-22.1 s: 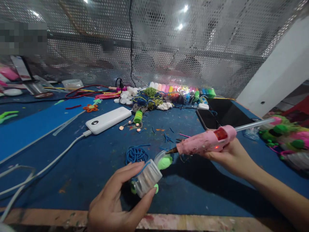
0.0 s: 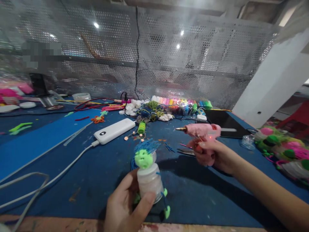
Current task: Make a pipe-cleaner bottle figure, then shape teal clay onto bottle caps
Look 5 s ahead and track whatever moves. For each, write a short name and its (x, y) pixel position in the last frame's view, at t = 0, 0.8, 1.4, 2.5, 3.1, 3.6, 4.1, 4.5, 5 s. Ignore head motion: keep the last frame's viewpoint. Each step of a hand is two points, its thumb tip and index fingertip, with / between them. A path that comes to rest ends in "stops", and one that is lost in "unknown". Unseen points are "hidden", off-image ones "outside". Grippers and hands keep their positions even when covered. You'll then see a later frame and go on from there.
plastic bottle figure with green head and blue hair: (149, 176) (165, 176) (165, 177) (152, 176) hidden hidden (144, 176) (148, 178) (148, 180)
pink hot glue gun: (203, 133) (214, 166) (215, 169) (194, 136) (173, 133) stops
short blue yarn piece: hidden hidden hidden hidden hidden hidden (155, 152) (151, 157) (150, 160)
left hand: (154, 185)/(150, 170) (169, 188)/(166, 178) (168, 187)/(166, 178) (155, 183)/(152, 174) unknown
right hand: (199, 146)/(191, 146) (199, 164)/(207, 172) (200, 164)/(207, 173) (189, 140)/(185, 137) (191, 139)/(187, 133) (205, 155)/(204, 160) (160, 154)/(159, 151) (159, 159)/(151, 159) (161, 163)/(153, 163)

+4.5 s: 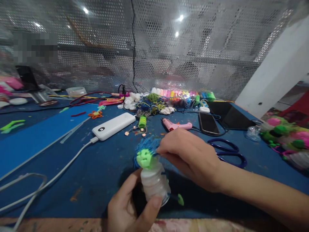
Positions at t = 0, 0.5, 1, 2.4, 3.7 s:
plastic bottle figure with green head and blue hair: (153, 176) (153, 177) (144, 174) (150, 176) (154, 176)
short blue yarn piece: hidden hidden hidden (167, 135) (161, 159)
left hand: (158, 188)/(152, 169) (159, 188)/(153, 170) (151, 183)/(142, 168) (157, 183)/(149, 168) (159, 186)/(153, 171)
right hand: (165, 156)/(156, 157) (168, 161)/(158, 161) (178, 130)/(177, 130) (170, 137)/(169, 141) (163, 162)/(165, 165)

